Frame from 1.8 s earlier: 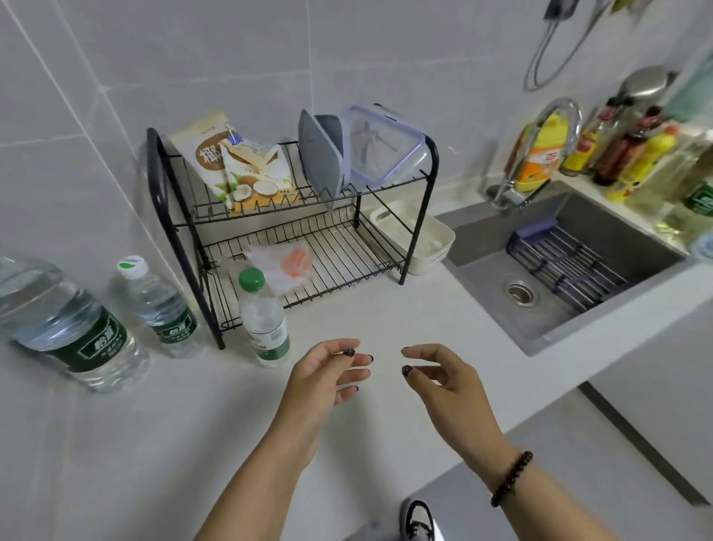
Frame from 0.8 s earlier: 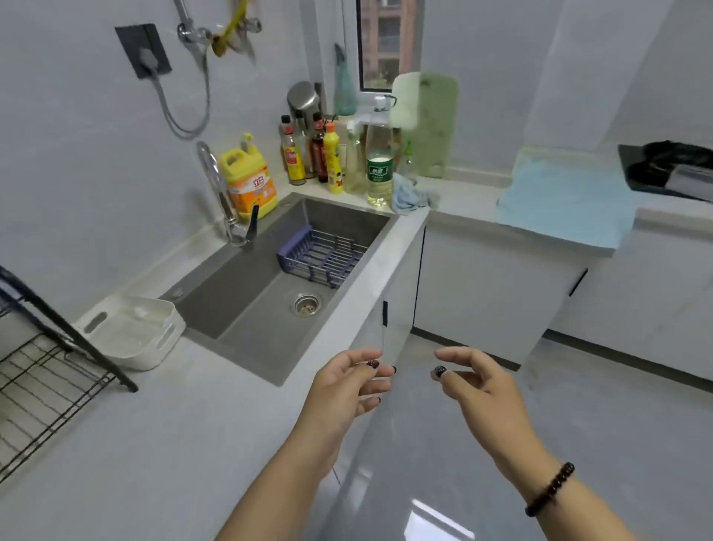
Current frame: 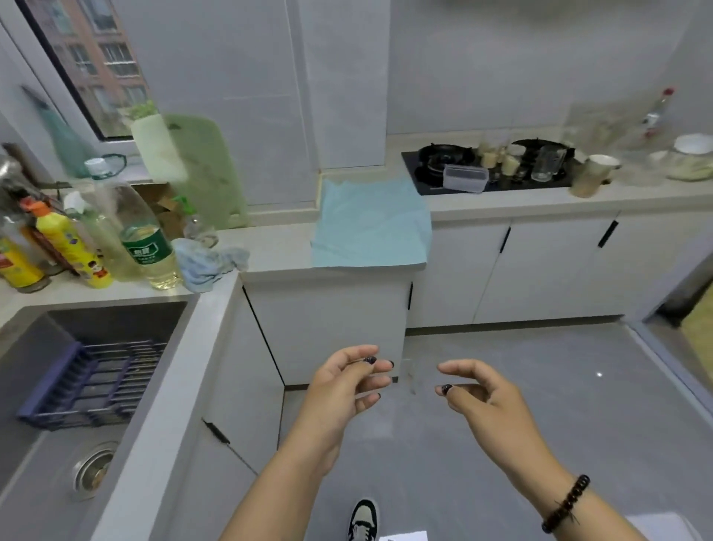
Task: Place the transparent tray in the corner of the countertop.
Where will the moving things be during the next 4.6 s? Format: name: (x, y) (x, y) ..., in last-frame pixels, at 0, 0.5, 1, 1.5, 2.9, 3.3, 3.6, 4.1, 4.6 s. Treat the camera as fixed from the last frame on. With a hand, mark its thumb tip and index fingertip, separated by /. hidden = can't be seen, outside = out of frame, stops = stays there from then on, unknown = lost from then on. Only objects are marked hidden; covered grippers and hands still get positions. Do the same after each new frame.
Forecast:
clear zip bag with oats: hidden hidden hidden hidden hidden hidden hidden (650, 117) (627, 140)
left hand: (368, 364)/(379, 351) (406, 253)/(414, 248) (470, 211)/(479, 206) (559, 168)/(567, 165) (685, 126)/(694, 121) (674, 120)/(679, 117) (663, 109)/(667, 108) (638, 103)/(640, 100) (634, 104)/(632, 102)
right hand: (446, 392)/(436, 373) (445, 266)/(441, 250) (508, 218)/(507, 206) (601, 164)/(601, 153) outside (709, 120)/(708, 113) (698, 109)/(695, 104) (664, 107)/(661, 104) (636, 137)/(639, 136)

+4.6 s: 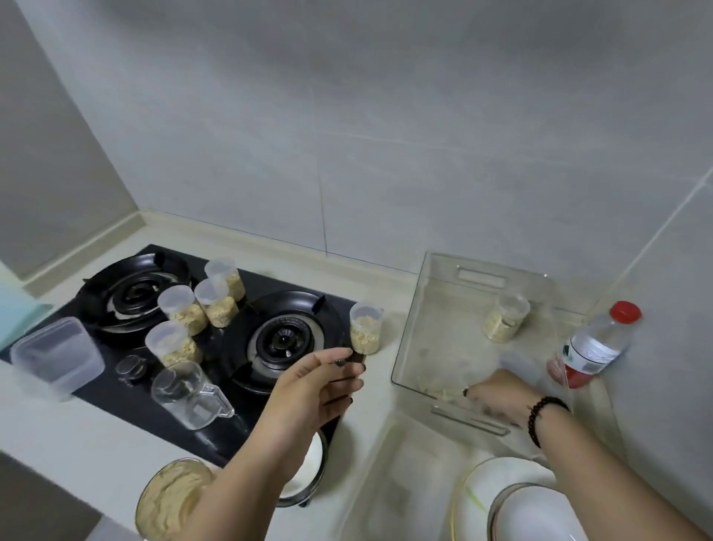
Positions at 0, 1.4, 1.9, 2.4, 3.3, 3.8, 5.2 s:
clear zip bag with oats: (459, 390) (424, 466) stops
small lidded jar with dark contents: (517, 368) (517, 368) (517, 368) (499, 380) (425, 329) (409, 305) (315, 350)
small lidded jar of oats: (506, 318) (506, 318) (506, 318) (506, 318) (505, 314) (504, 311) (378, 320)
left hand: (342, 368)/(354, 354) (375, 449)/(367, 431) (385, 380)/(393, 368) (383, 363)/(393, 352) (445, 367)/(423, 304) (430, 332)/(409, 299) (329, 379)/(320, 341)
right hand: (471, 399)/(477, 401) (455, 487)/(464, 433) (520, 370)/(521, 348) (498, 380)/(504, 344) (416, 326)/(430, 269) (486, 320)/(499, 304) (367, 322)/(377, 278)

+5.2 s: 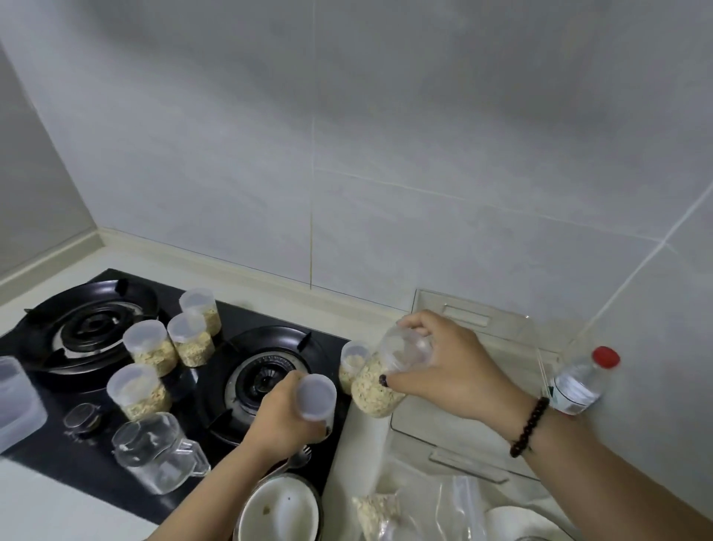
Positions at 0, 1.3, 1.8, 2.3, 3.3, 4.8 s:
red-capped water bottle: (579, 385) (579, 385) (579, 385) (579, 385) (599, 326) (423, 381)
small lidded jar with dark contents: (314, 400) (329, 441) (327, 435) stops
small lidded jar of oats: (391, 371) (360, 417) (376, 422) hidden hidden hidden
left hand: (328, 431)/(317, 387) (338, 464)/(331, 412) (381, 400)/(381, 377) (429, 408)/(438, 393) (506, 402)/(483, 340) (450, 380)/(440, 369)
right hand: (384, 377)/(391, 327) (368, 421)/(361, 391) (438, 396)/(451, 347) (586, 361)/(609, 342) (628, 277)/(635, 270) (530, 402)/(532, 369)

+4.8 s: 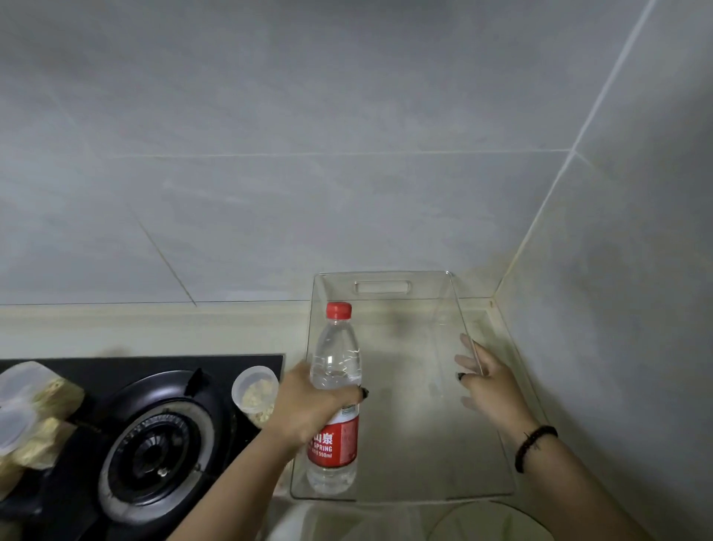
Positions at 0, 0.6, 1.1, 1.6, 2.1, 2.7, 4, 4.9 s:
transparent plastic tray: (399, 386) (406, 380) (390, 462) outside hidden hidden hidden hidden
red-capped water bottle: (334, 399) (334, 384) (261, 467) hidden hidden hidden hidden hidden
left hand: (361, 396)/(349, 381) (366, 381)/(351, 375) (311, 468)/(284, 449) unknown
right hand: (463, 378)/(460, 335) (482, 369)/(482, 319) (490, 382)/(484, 312) outside/(224, 480) unknown

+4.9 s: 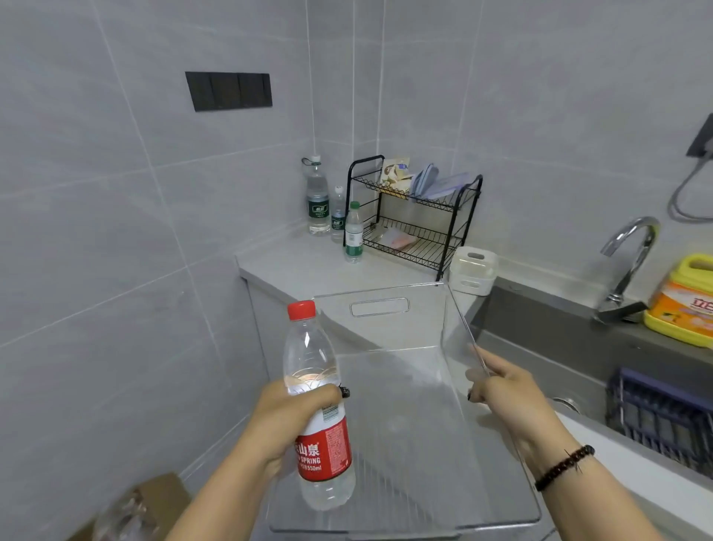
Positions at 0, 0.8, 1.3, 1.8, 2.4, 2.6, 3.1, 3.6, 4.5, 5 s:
transparent plastic tray: (401, 415) (341, 309) (294, 274) (291, 254) (299, 249) (298, 247) (297, 245) (297, 246) (301, 238) (297, 240)
red-capped water bottle: (317, 406) (287, 301) (249, 256) (254, 236) (272, 223) (273, 222) (277, 221) (278, 219) (291, 216) (287, 211)
left hand: (347, 405)/(337, 392) (306, 277)/(297, 278) (257, 238)/(251, 235) (263, 218)/(257, 217) (278, 209)/(275, 208) (277, 210)/(274, 207) (279, 208)/(276, 204) (280, 208)/(275, 204) (288, 204)/(287, 198) (279, 205)/(282, 193)
right hand: (477, 400)/(459, 346) (380, 278)/(374, 255) (323, 253)/(325, 237) (315, 235)/(317, 223) (310, 240)/(321, 230) (306, 237)/(319, 227) (309, 237)/(321, 225) (310, 238)/(324, 228) (285, 175)/(295, 172) (278, 178)/(283, 178)

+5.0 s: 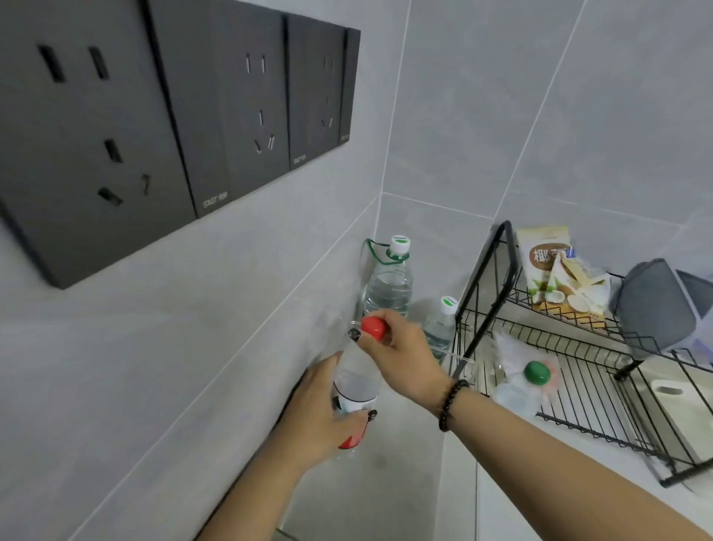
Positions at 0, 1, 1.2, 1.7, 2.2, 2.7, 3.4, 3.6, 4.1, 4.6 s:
red-capped water bottle: (358, 382) (361, 356) stops
green-capped water bottle: (520, 393) (520, 393) (520, 393) (520, 393) (509, 411) (543, 346) (407, 377) (398, 370) (397, 367) (411, 371)
left hand: (373, 413)/(357, 358) (337, 444)/(342, 408) (338, 446)/(344, 416) (336, 459)/(343, 426) (337, 445)/(339, 427) (337, 455)/(342, 430) (345, 461)/(347, 439) (344, 462)/(346, 441) (345, 465)/(347, 447) (381, 420)/(383, 398)
right hand: (353, 331)/(360, 324) (355, 320)/(363, 313) (361, 329)/(369, 312) (487, 348)/(481, 328) (526, 383)/(527, 357) (558, 305)/(560, 268) (411, 352)/(409, 329) (403, 347)/(400, 324) (402, 345)/(399, 317) (444, 370)/(440, 344)

